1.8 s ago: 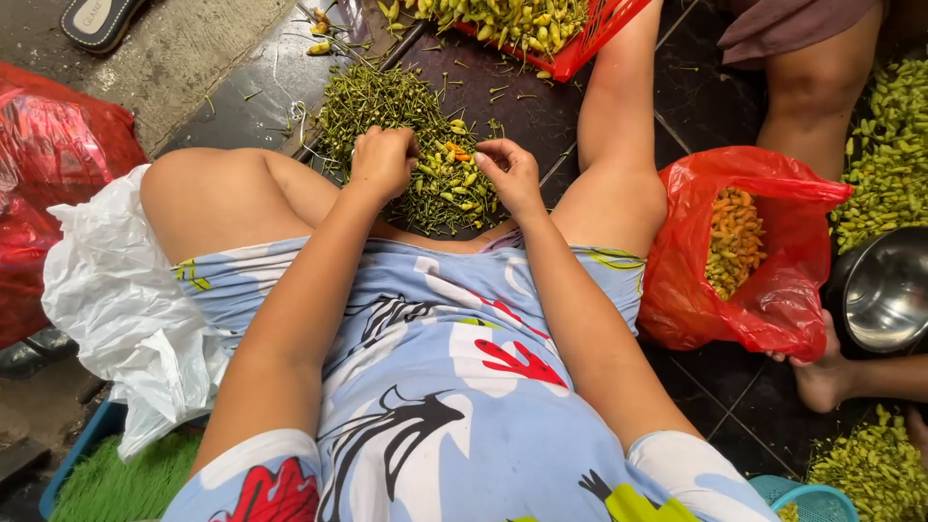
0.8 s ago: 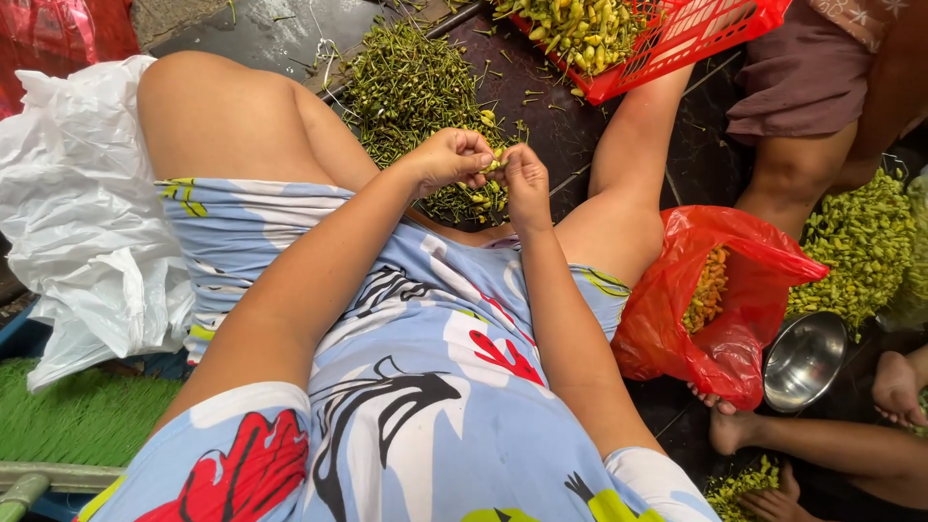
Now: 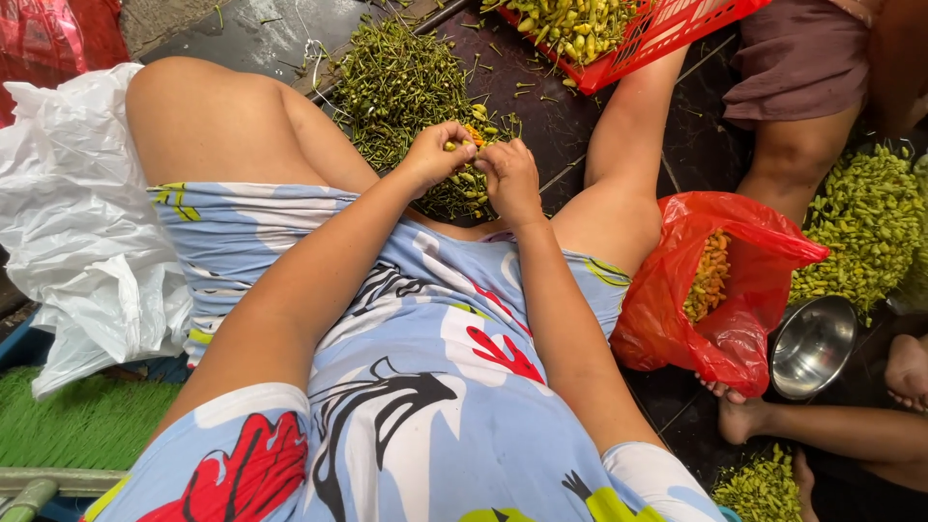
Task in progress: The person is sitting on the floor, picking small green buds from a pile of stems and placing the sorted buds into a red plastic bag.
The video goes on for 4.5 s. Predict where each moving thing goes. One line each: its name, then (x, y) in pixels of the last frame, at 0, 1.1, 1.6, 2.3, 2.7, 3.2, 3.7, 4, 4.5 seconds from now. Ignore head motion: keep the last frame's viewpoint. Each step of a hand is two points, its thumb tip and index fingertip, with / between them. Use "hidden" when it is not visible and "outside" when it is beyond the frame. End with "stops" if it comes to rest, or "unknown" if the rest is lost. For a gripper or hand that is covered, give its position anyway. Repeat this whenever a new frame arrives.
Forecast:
handful of yellow-green chili buds: (470, 151) (461, 135) (433, 132) (450, 140) (435, 132) (449, 140) (438, 147) (436, 139) (446, 130)
left hand: (476, 149)/(474, 144) (461, 123)/(462, 128) (441, 105)/(444, 113) (477, 141)/(474, 136) (448, 107)/(452, 107) (481, 148)/(472, 132) (454, 121)/(454, 121) (430, 89)/(447, 125) (468, 125)/(467, 124)
right hand: (473, 160)/(478, 163) (483, 150)/(482, 150) (464, 133)/(463, 113) (478, 125)/(482, 135) (464, 159)/(464, 150) (480, 126)/(481, 137) (495, 138)/(492, 115) (478, 138)/(478, 134) (492, 120)/(478, 148)

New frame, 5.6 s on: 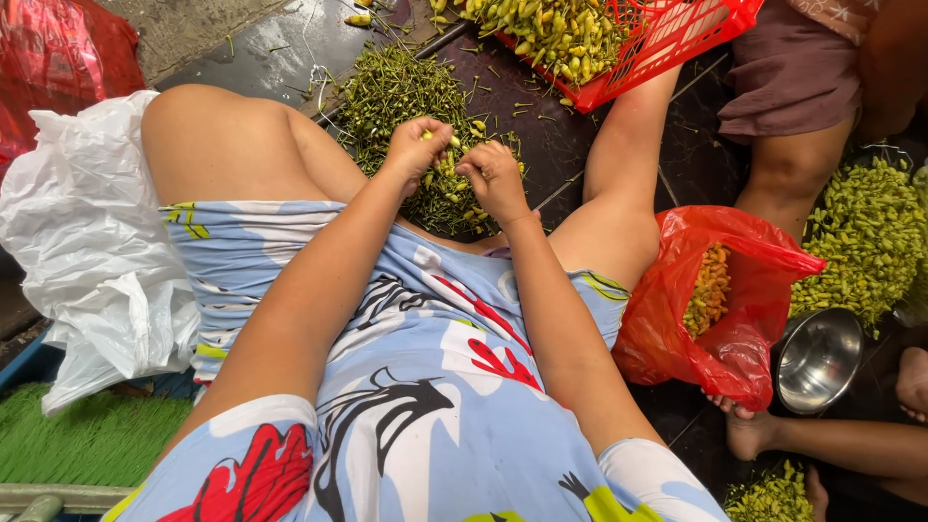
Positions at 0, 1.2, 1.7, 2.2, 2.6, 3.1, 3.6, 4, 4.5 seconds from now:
handful of yellow-green chili buds: (431, 138) (441, 143) (429, 127) (432, 150) (447, 145) (445, 154) (452, 150) (436, 143) (454, 152)
left hand: (452, 128)/(449, 132) (466, 136)/(462, 139) (432, 107)/(437, 100) (427, 118)/(443, 129) (437, 105)/(462, 118) (475, 154)/(468, 145) (463, 127)/(462, 128) (467, 146)/(459, 137) (478, 153)/(475, 149)
right hand: (454, 160)/(459, 170) (467, 145)/(463, 161) (436, 171)/(444, 165) (508, 139)/(512, 136) (482, 176)/(490, 170) (490, 145)/(495, 158) (477, 157)/(492, 140) (485, 149)/(487, 158) (488, 143)/(479, 155)

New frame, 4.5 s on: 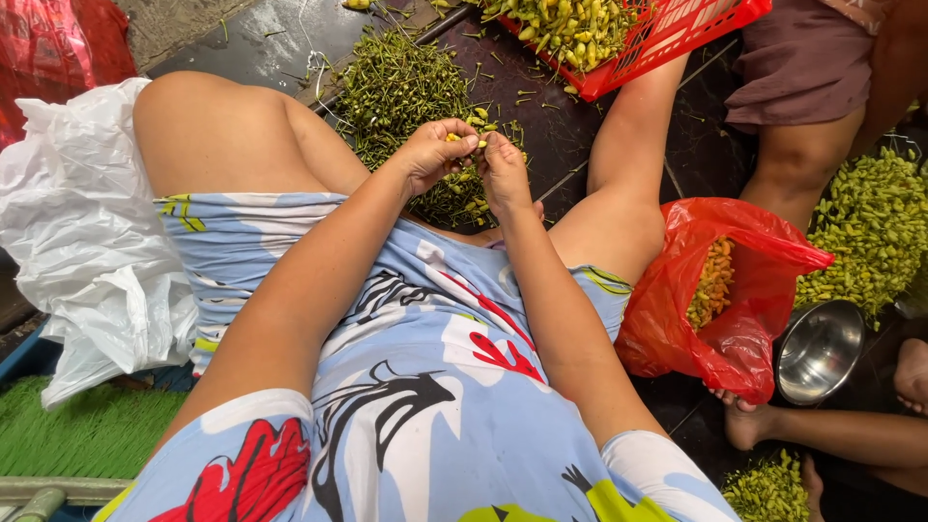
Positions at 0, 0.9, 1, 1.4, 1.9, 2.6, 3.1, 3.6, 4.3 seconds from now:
handful of yellow-green chili buds: (455, 141) (444, 138) (439, 137) (437, 135) (448, 141) (456, 159) (449, 141) (439, 135) (450, 141)
left hand: (479, 142)/(477, 138) (458, 118)/(462, 114) (453, 110)/(459, 109) (449, 108)/(447, 110) (475, 142)/(473, 140) (483, 172)/(482, 169) (475, 144)/(471, 137) (451, 113)/(458, 112) (476, 140)/(473, 140)
right hand: (489, 131)/(480, 144) (471, 173)/(464, 163) (468, 182)/(460, 169) (484, 158)/(485, 145) (466, 142)/(481, 149) (470, 168)/(484, 145) (477, 138)/(477, 135) (450, 195)/(455, 177) (480, 138)/(485, 148)

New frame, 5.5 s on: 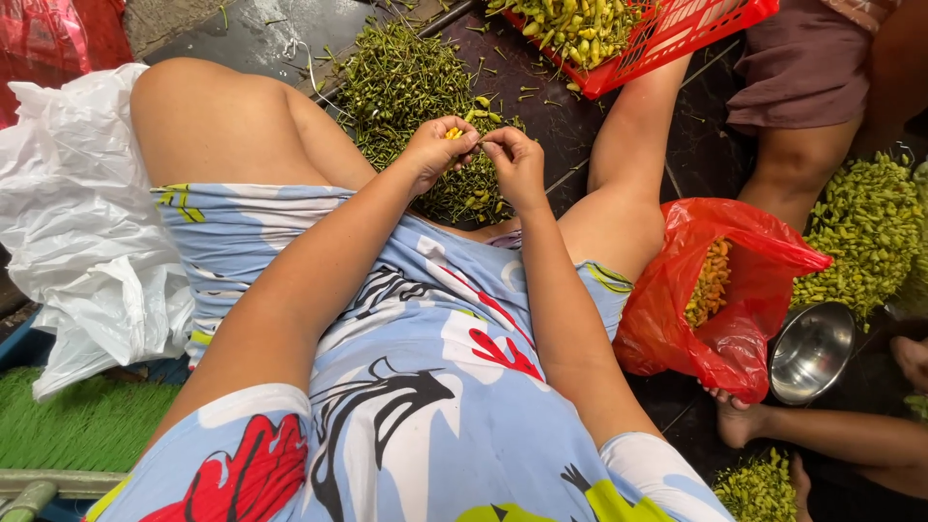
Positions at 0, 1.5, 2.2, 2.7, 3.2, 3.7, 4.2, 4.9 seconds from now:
handful of yellow-green chili buds: (454, 135) (449, 135) (444, 143) (447, 135) (441, 140) (451, 134) (462, 143) (501, 172)
left hand: (479, 137)/(476, 134) (479, 135)/(473, 131) (465, 112)/(471, 112) (468, 110)/(464, 112) (457, 108)/(453, 110) (479, 138)/(476, 134) (487, 154)/(486, 143) (509, 183)/(517, 169)
right hand: (485, 143)/(480, 141) (493, 133)/(501, 128) (474, 165)/(475, 148) (480, 160)/(485, 158) (488, 151)/(493, 145) (478, 137)/(484, 133) (493, 127)/(486, 140) (505, 132)/(470, 144)

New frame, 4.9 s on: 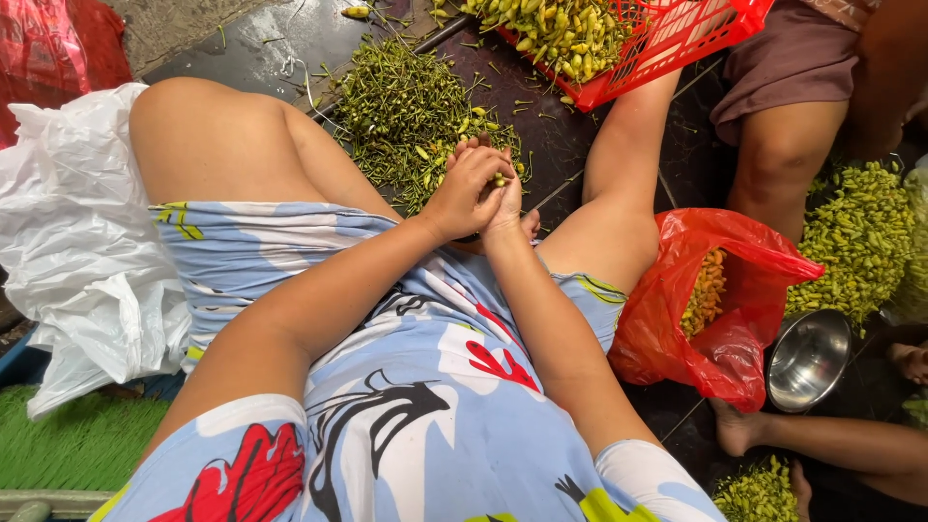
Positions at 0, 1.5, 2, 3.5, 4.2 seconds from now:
handful of yellow-green chili buds: (497, 180) (723, 301) hidden hidden hidden
small bunch of yellow-green chili buds: hidden hidden hidden (433, 148) (469, 154)
left hand: (505, 191)/(513, 177) (450, 214)/(455, 221) (469, 169)/(467, 163) (441, 127)/(440, 126) (464, 145)/(470, 143)
right hand: (500, 140)/(466, 152) (814, 257)/(809, 259) (532, 140)/(532, 138) (454, 169)/(468, 154) (483, 154)/(484, 151)

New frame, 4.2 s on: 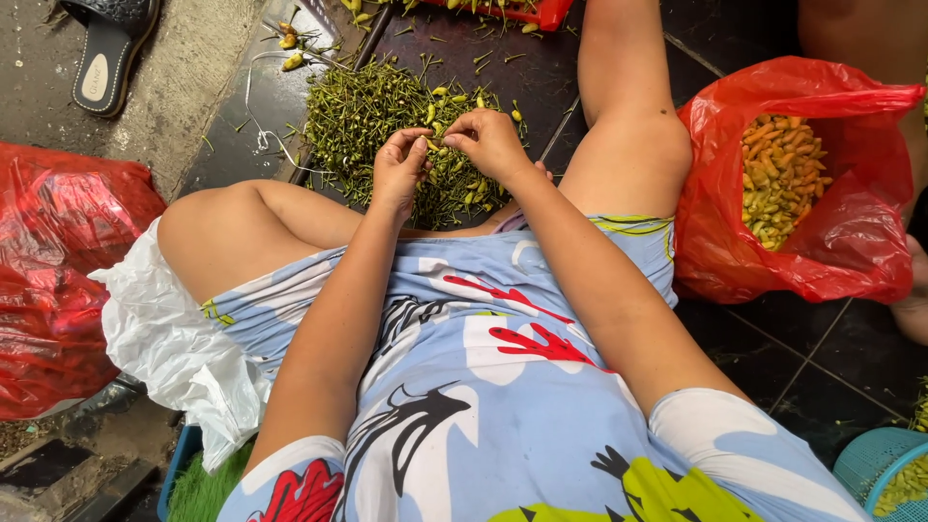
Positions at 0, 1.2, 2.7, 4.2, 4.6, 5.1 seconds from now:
small bunch of yellow-green chili buds: (431, 144) (426, 146) (421, 141) (413, 154) (415, 155) (398, 144)
left hand: (424, 137)/(429, 132) (443, 145)/(432, 138) (431, 135)/(427, 133) (436, 148)/(427, 147) (443, 150)/(435, 146) (396, 122)/(400, 127)
right hand: (444, 138)/(444, 134) (434, 126)/(438, 140) (431, 136)/(428, 123) (425, 134)/(440, 137) (450, 111)/(448, 122) (441, 163)/(442, 155)

